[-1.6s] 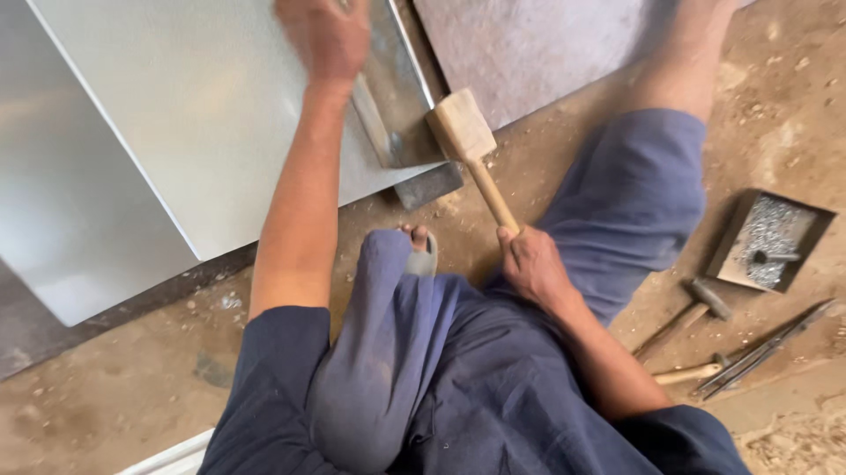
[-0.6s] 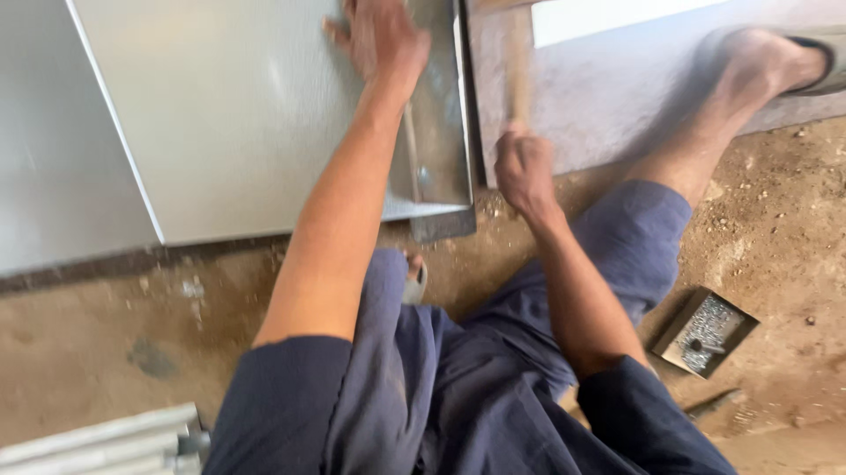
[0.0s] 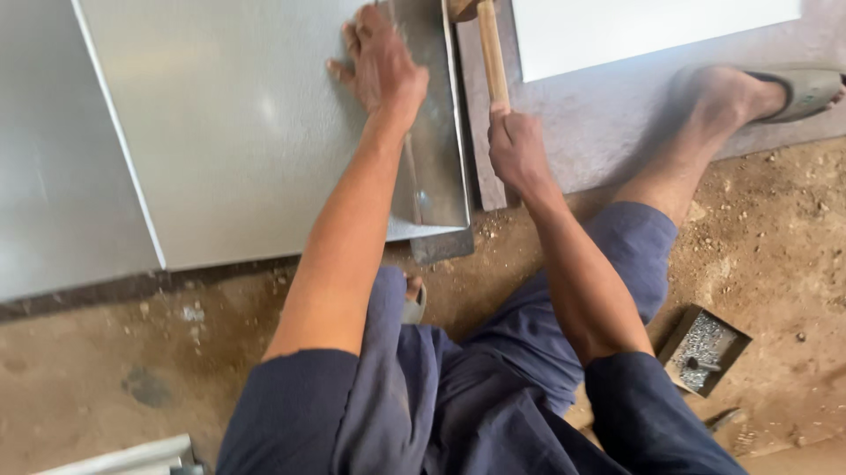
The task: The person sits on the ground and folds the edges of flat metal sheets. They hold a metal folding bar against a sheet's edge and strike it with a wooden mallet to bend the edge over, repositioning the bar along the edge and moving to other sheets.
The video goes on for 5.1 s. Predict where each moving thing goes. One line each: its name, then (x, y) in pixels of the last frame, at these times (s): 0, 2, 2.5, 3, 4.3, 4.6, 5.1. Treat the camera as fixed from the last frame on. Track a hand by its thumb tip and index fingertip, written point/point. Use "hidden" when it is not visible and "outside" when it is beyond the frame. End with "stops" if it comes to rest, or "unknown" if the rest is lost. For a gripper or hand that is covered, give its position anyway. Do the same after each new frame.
wooden mallet: (492, 53) (509, 164) (522, 224) (575, 194) (490, 138) (544, 40) outside
angled metal folding bar: (431, 125) hidden hidden (427, 130) (416, 22) outside outside
right hand: (504, 107)/(498, 148) (510, 244)/(509, 266) (522, 286)/(518, 302) (561, 259)/(531, 279) (455, 216)/(473, 236) (522, 143)/(503, 178) (497, 21)/(486, 63)

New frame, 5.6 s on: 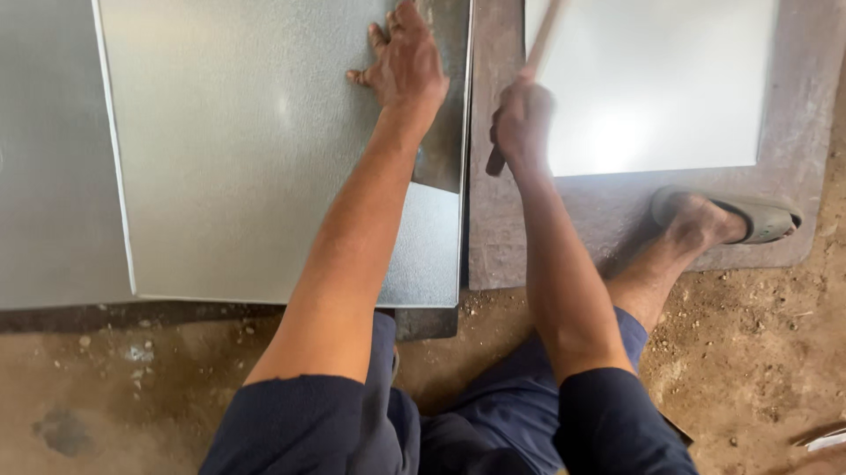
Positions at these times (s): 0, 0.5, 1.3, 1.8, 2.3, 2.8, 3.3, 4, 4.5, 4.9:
wooden mallet: (542, 40) (552, 20) (551, 43) (531, 77) (511, 130) (445, 212) (522, 256) (520, 271) stops
angled metal folding bar: (442, 86) (446, 83) (448, 85) (447, 96) (429, 85) (407, 72) (330, 162) (113, 410) (134, 406) (134, 406)
square galvanized metal sheet with folded edges: (284, 125) (284, 125) (284, 125) (284, 125) (284, 125) (284, 125) (284, 125) (314, 110) (365, 117) (393, 130)
left hand: (431, 68)/(406, 16) (428, 61)/(405, 12) (432, 59)/(408, 7) (436, 56)/(425, 32) unknown
right hand: (529, 68)/(507, 110) (531, 48)/(513, 92) (526, 110)/(510, 147) (526, 161)/(515, 194) (525, 198)/(518, 234) (477, 272)/(475, 303) (499, 303)/(503, 304) (458, 247)/(460, 240) (568, 244)/(566, 252) (498, 293)/(479, 292)

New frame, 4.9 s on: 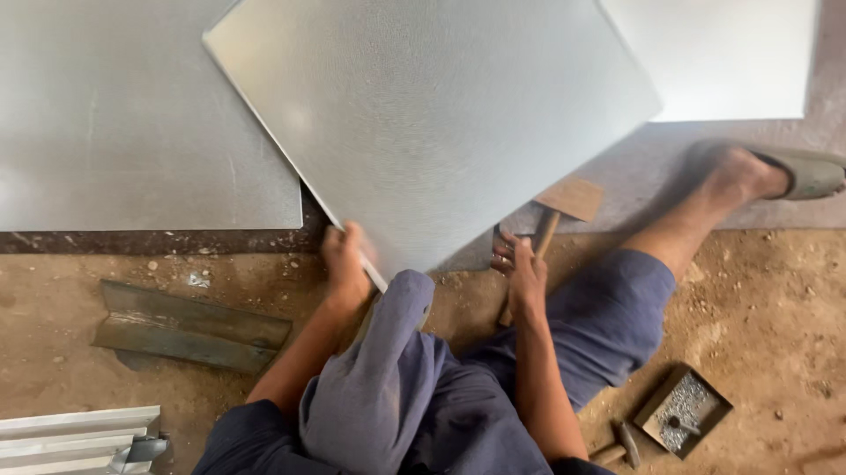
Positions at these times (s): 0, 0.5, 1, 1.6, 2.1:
square galvanized metal sheet with folded edges: (430, 79) (438, 111) (363, 98) (405, 98) (429, 147)
left hand: (348, 220)/(353, 227) (313, 209)/(313, 205) (283, 235)/(289, 240) (195, 289)/(176, 287) (134, 317)/(101, 338)
right hand: (530, 242)/(511, 244) (528, 240)/(514, 247) (492, 163)/(492, 169) (487, 159)/(487, 172) (537, 253)/(551, 254)

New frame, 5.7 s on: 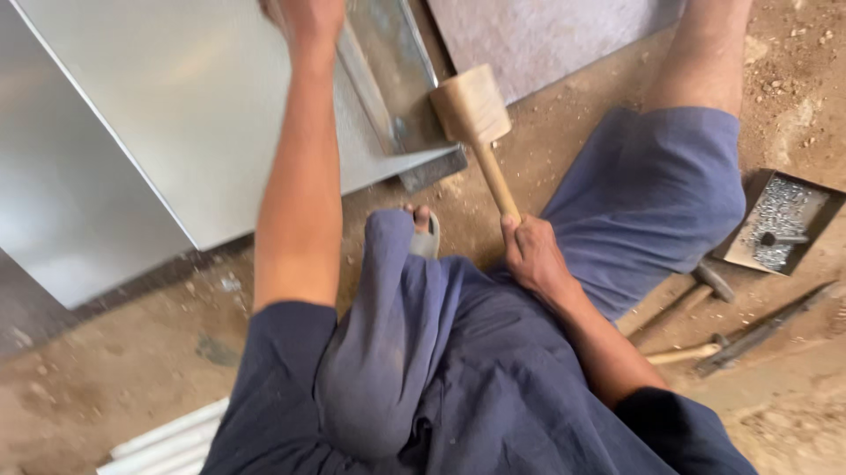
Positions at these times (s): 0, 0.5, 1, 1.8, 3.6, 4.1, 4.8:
wooden mallet: (485, 150) (480, 63) outside outside (489, 54) (501, 106) (519, 68)
angled metal folding bar: (390, 73) (401, 75) (399, 65) (389, 34) hidden hidden (372, 26)
left hand: outside (339, 2)/outside outside outside unknown
right hand: (508, 215)/(518, 237) (504, 150)/(499, 183) (474, 71)/(475, 114) outside/(460, 52) (510, 149)/(513, 181) (528, 180)/(533, 204) (503, 158)/(505, 187)

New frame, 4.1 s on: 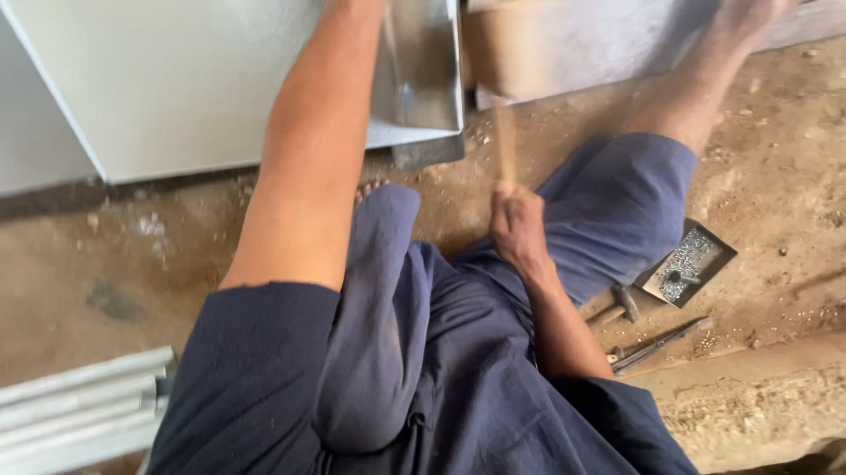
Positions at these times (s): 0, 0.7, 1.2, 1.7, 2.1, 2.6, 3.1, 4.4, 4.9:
wooden mallet: (504, 106) (549, 78) (506, 4) (503, 2) outside outside outside outside outside
right hand: (511, 186)/(509, 210) (506, 163)/(499, 191) (449, 117)/(481, 136) (456, 114)/(479, 130) outside outside outside outside outside

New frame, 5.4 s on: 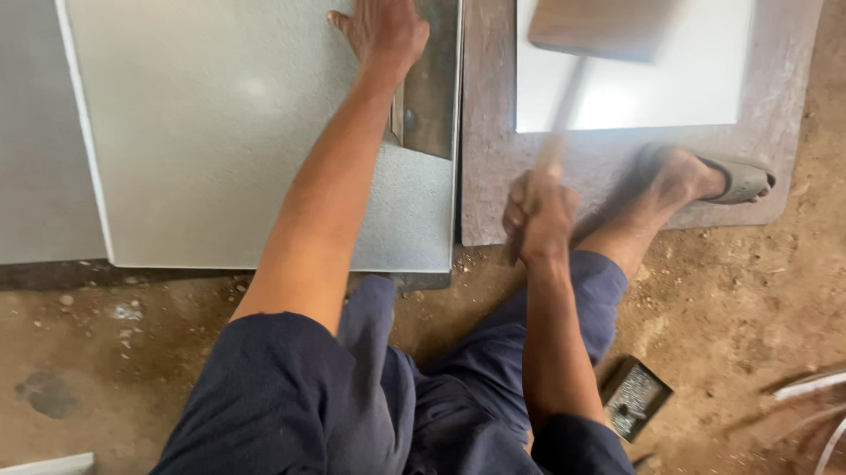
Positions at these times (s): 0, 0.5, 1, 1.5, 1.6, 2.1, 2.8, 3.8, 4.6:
wooden mallet: (578, 77) (455, 184) (507, 217) (502, 217) (502, 217) (502, 217) (502, 217) (502, 217) (504, 232)
angled metal folding bar: (426, 69) (381, 52) (233, 167) (83, 364) (91, 366) (91, 366) (91, 366) (91, 366) hidden
square galvanized metal sheet with folded edges: (264, 106) (264, 106) (264, 106) (285, 80) (282, 81) (334, 91) (382, 103) (285, 82) (273, 64)
left hand: (409, 12)/outside (370, 34)/outside (214, 202)/(172, 149) (73, 337)/outside (63, 288)/outside (209, 190)/(227, 199) (256, 210)/(264, 212) (209, 233)/(223, 240) (171, 262)/(159, 269)
right hand: (555, 167)/(531, 197) (480, 256)/(479, 282) (493, 262)/(506, 255) (430, 231)/(437, 224) (429, 235)/(433, 241) (522, 210)/(510, 211) (486, 230)/(479, 239) (442, 199)/(437, 204) (481, 258)/(494, 258)

